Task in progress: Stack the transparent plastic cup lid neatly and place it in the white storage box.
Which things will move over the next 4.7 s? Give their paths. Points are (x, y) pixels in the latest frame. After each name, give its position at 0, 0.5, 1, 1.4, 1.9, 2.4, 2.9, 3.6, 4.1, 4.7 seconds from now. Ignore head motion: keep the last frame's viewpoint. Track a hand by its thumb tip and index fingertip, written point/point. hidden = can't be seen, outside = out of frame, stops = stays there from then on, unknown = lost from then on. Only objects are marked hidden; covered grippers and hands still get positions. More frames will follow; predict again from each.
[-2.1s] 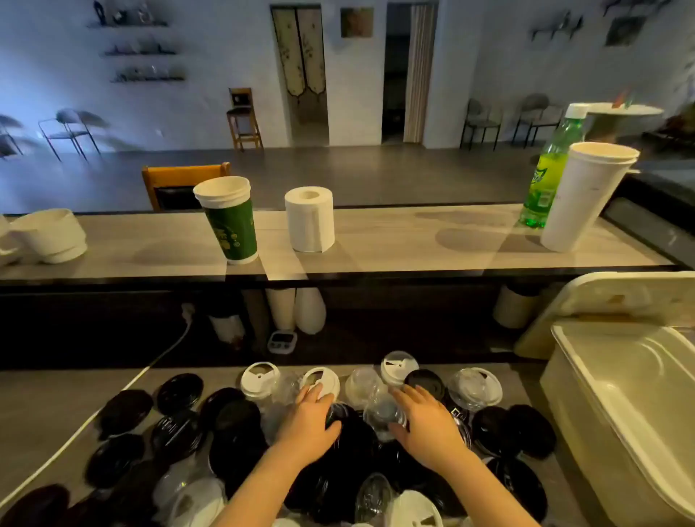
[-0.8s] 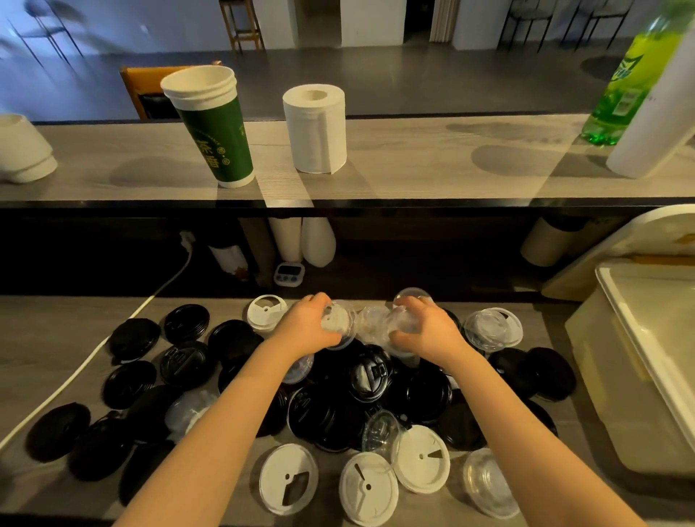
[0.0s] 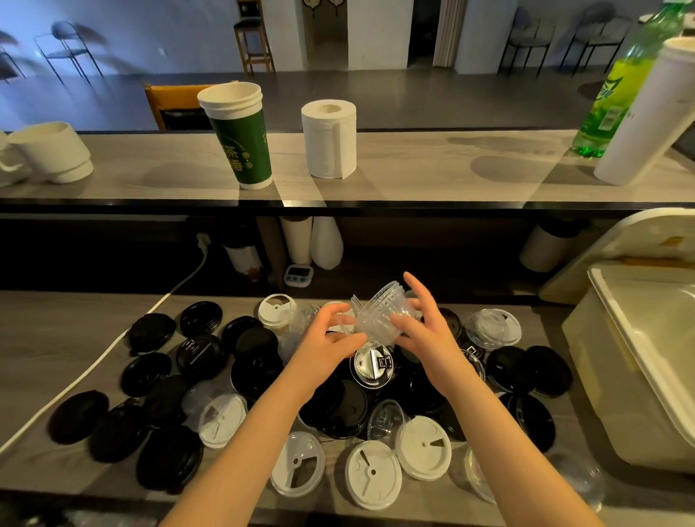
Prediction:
clear plastic dome lid stack: (347, 317) (349, 335) (341, 355) (321, 351) (314, 365) (332, 378) (351, 381) (349, 383) (352, 364) (337, 364)
clear plastic dome lid: (384, 311) (370, 321) hidden hidden hidden hidden hidden hidden hidden hidden
clear plastic dome lid: (387, 422) (387, 422) (387, 422) (387, 422) (387, 422) (388, 396) (371, 379) hidden hidden hidden
left hand: (365, 333)/(354, 305) (366, 356)/(350, 321) (335, 340)/(337, 332) (327, 340)/(313, 325) (319, 356)/(304, 339) (340, 367)/(325, 350) (368, 400)/(355, 351) (360, 395)/(337, 330) (352, 396)/(343, 338) (346, 381)/(333, 343)
right hand: (387, 315)/(401, 275) (371, 333)/(370, 342) (349, 369)/(336, 372) (382, 353)/(375, 340) (376, 392)/(389, 368) (394, 375)/(396, 375) (375, 360)/(382, 359) (368, 381)/(359, 359) (370, 369)/(371, 352) (359, 375)/(355, 351)

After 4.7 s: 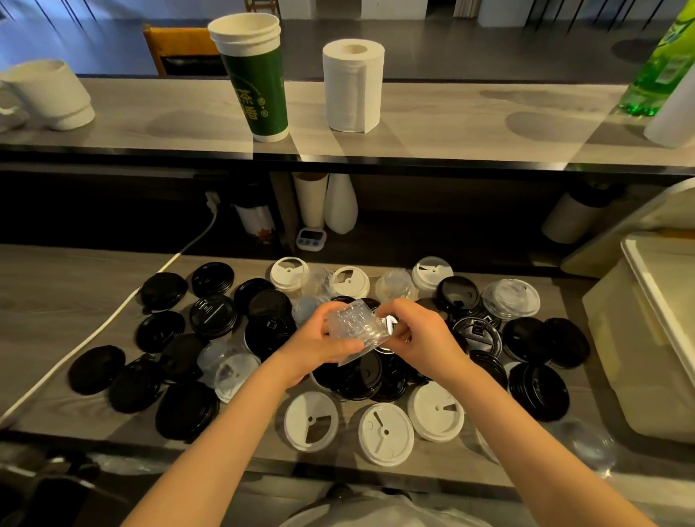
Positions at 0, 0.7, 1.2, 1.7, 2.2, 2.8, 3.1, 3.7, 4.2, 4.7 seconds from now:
clear plastic dome lid stack: (356, 328) (241, 303) (277, 296) (294, 302) (318, 287) (405, 304) (538, 299) outside (632, 301) (628, 302)
clear plastic dome lid: (306, 311) (300, 306) (299, 268) (295, 284) (339, 274) hidden hidden hidden hidden hidden
left hand: (366, 345)/(352, 307) (256, 315)/(221, 284) (292, 315)/(262, 276) (314, 330)/(282, 274) (318, 308)/(284, 255) (397, 290)/(398, 262) (543, 273)/(517, 252) (694, 281)/(665, 249) (670, 298)/(642, 253) (668, 299)/(643, 254)
right hand: (378, 340)/(375, 316) (302, 325)/(302, 287) (307, 273)/(317, 242) (299, 298)/(299, 260) (347, 275)/(339, 247) (425, 292)/(414, 277) (561, 291)/(541, 270) outside (633, 312)/(636, 280) (623, 315)/(633, 285)

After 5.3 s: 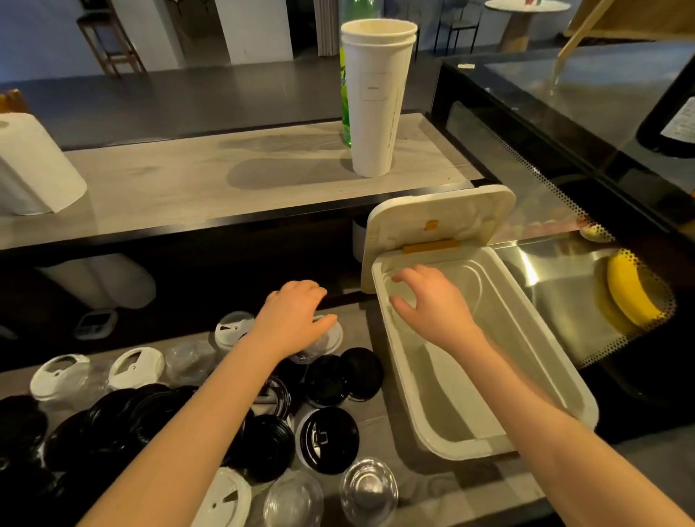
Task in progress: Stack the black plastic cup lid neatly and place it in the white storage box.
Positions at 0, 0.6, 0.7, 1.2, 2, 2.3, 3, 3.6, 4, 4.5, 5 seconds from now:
black plastic lid stack: (266, 447) (266, 447) (266, 447) (264, 438) (242, 433) (237, 445) (220, 422) (229, 417) (233, 422) (235, 433) (166, 431)
black plastic cup lid: (328, 440) (328, 440) (317, 438) (329, 419) (258, 425) (248, 440) hidden hidden hidden hidden hidden
black plastic cup lid: hidden hidden hidden (248, 476) (248, 476) (248, 476) (287, 448) (289, 449) (208, 444) (174, 458) hidden
left hand: (338, 310)/(329, 283) (273, 446)/(272, 395) (265, 455)/(267, 403) (264, 431)/(251, 419) (224, 414)/(248, 402) (231, 436)/(237, 418) (222, 421)/(213, 405) (228, 418)/(220, 399) (231, 413)/(228, 394) (223, 427)/(230, 401) (156, 427)/(148, 407)
right hand: (391, 292)/(392, 274) (309, 466)/(326, 394) (308, 471)/(328, 396) (307, 453)/(332, 388) (243, 472)/(252, 389) (237, 493)/(236, 405) (304, 466)/(330, 408) (320, 427)/(327, 406) (275, 403)/(276, 387) (248, 415)/(257, 401) (265, 404)/(263, 396)

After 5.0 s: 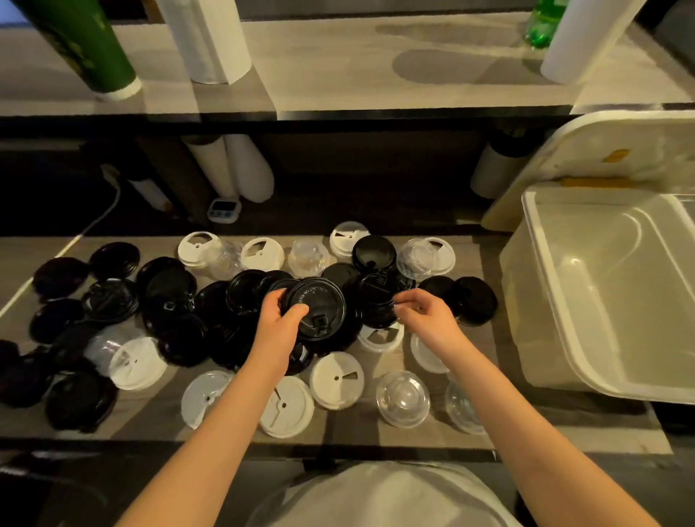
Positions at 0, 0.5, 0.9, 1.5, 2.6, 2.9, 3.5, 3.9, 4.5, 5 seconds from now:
black plastic lid stack: (315, 309) (212, 294) (211, 286) (220, 286) (220, 278) (208, 277) (228, 280) (275, 287) (370, 310) (477, 304)
black plastic cup lid: (288, 300) (288, 300) (289, 302) (265, 286) (229, 279) (216, 278) (235, 281) hidden hidden hidden
black plastic cup lid: hidden hidden hidden hidden (282, 301) (278, 298) (282, 265) (290, 286) (375, 316) hidden
left hand: (305, 304)/(296, 286) (209, 291)/(190, 281) (205, 282)/(190, 272) (216, 279)/(206, 271) (212, 276)/(200, 258) (200, 274)/(185, 262) (220, 282)/(204, 262) (263, 286)/(259, 260) (348, 298)/(354, 278) (470, 308)/(469, 269)
right hand: (395, 307)/(391, 300) (292, 307)/(292, 267) (284, 299)/(289, 270) (266, 272)/(272, 262) (284, 280)/(291, 261) (284, 326)/(277, 271) (290, 265)/(298, 244) (297, 283)/(301, 257) (377, 310)/(382, 269) (490, 314)/(495, 263)

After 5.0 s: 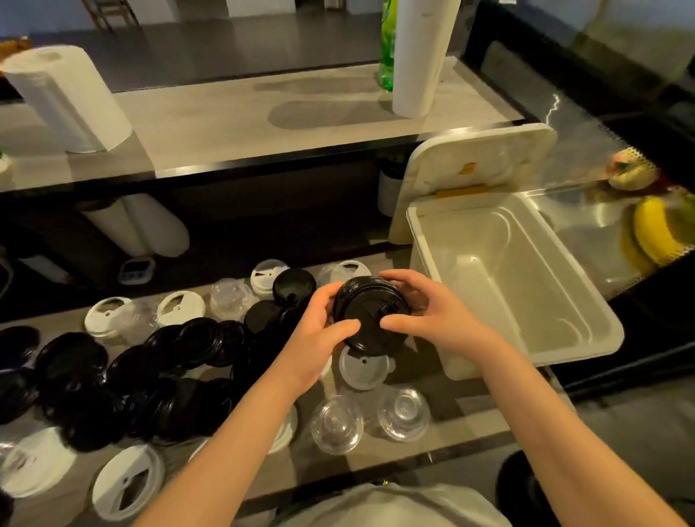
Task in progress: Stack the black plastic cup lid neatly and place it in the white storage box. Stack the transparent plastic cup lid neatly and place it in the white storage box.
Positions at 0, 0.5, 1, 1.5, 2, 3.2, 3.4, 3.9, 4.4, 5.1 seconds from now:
black plastic lid stack: (370, 315) (483, 258) (464, 315) (456, 311) (473, 307) (479, 282) stops
clear plastic dome lid: (337, 424) (337, 424) (337, 424) (337, 424) (337, 424) (337, 424) (337, 424) (345, 425) (344, 398) (326, 358)
clear plastic dome lid: (403, 413) (403, 413) (403, 413) (403, 413) (403, 413) (403, 413) (403, 413) (399, 412) (405, 394) (341, 345)
left hand: (362, 320)/(354, 285) (473, 253)/(459, 222) (452, 272)/(445, 246) (451, 273)/(445, 247) (453, 272)/(444, 250) (382, 294)/(374, 263) (351, 342)/(347, 313) (351, 448)/(346, 389) (350, 418)/(341, 373) (351, 382)/(323, 330)
right hand: (377, 322)/(375, 275) (491, 271)/(488, 230) (467, 319)/(460, 298) (454, 305)/(451, 280) (476, 312)/(461, 294) (422, 280)/(419, 262) (388, 327)/(381, 309) (393, 443)/(390, 379) (394, 415)/(404, 372) (327, 372)/(337, 318)

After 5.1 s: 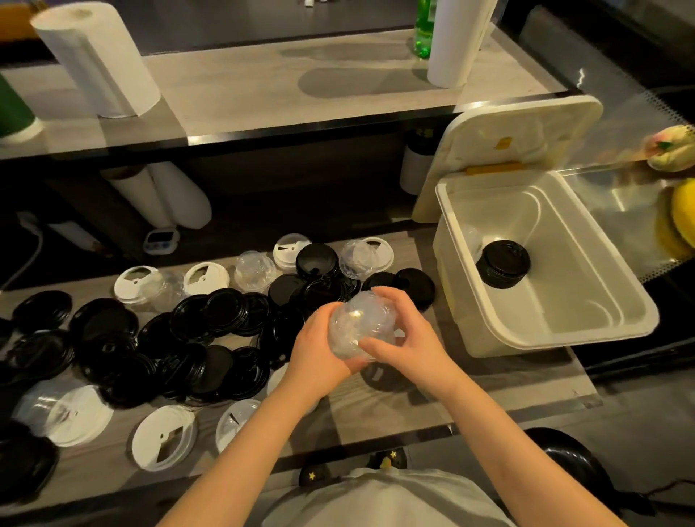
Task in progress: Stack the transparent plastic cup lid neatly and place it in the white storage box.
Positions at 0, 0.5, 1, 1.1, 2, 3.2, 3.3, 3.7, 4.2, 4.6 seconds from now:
clear plastic dome lid: (353, 330) (348, 335) (342, 331) (341, 331) (303, 281) (381, 261) (408, 244) (498, 200) (471, 224) (464, 235)
clear plastic dome lid: (368, 318) (353, 330) hidden hidden hidden hidden hidden hidden hidden hidden
clear plastic dome lid: (358, 259) (358, 259) (358, 259) (358, 259) (359, 251) (385, 255) (412, 240) (503, 195) (475, 217) (467, 230)
left hand: (381, 353)/(353, 303) (334, 311)/(328, 296) (352, 321)/(331, 303) (347, 325)/(335, 305) (308, 271)/(289, 256) (379, 249)/(371, 239) (410, 232)/(399, 224) (526, 172)/(481, 178) (463, 223)/(452, 188) (463, 225)/(451, 186)
right hand: (359, 343)/(368, 291) (343, 360)/(352, 300) (335, 363)/(341, 302) (338, 360)/(341, 296) (353, 260)/(362, 227) (375, 282)/(384, 224) (398, 268)/(415, 203) (487, 223)/(513, 161) (469, 239)/(474, 190) (461, 253)/(468, 206)

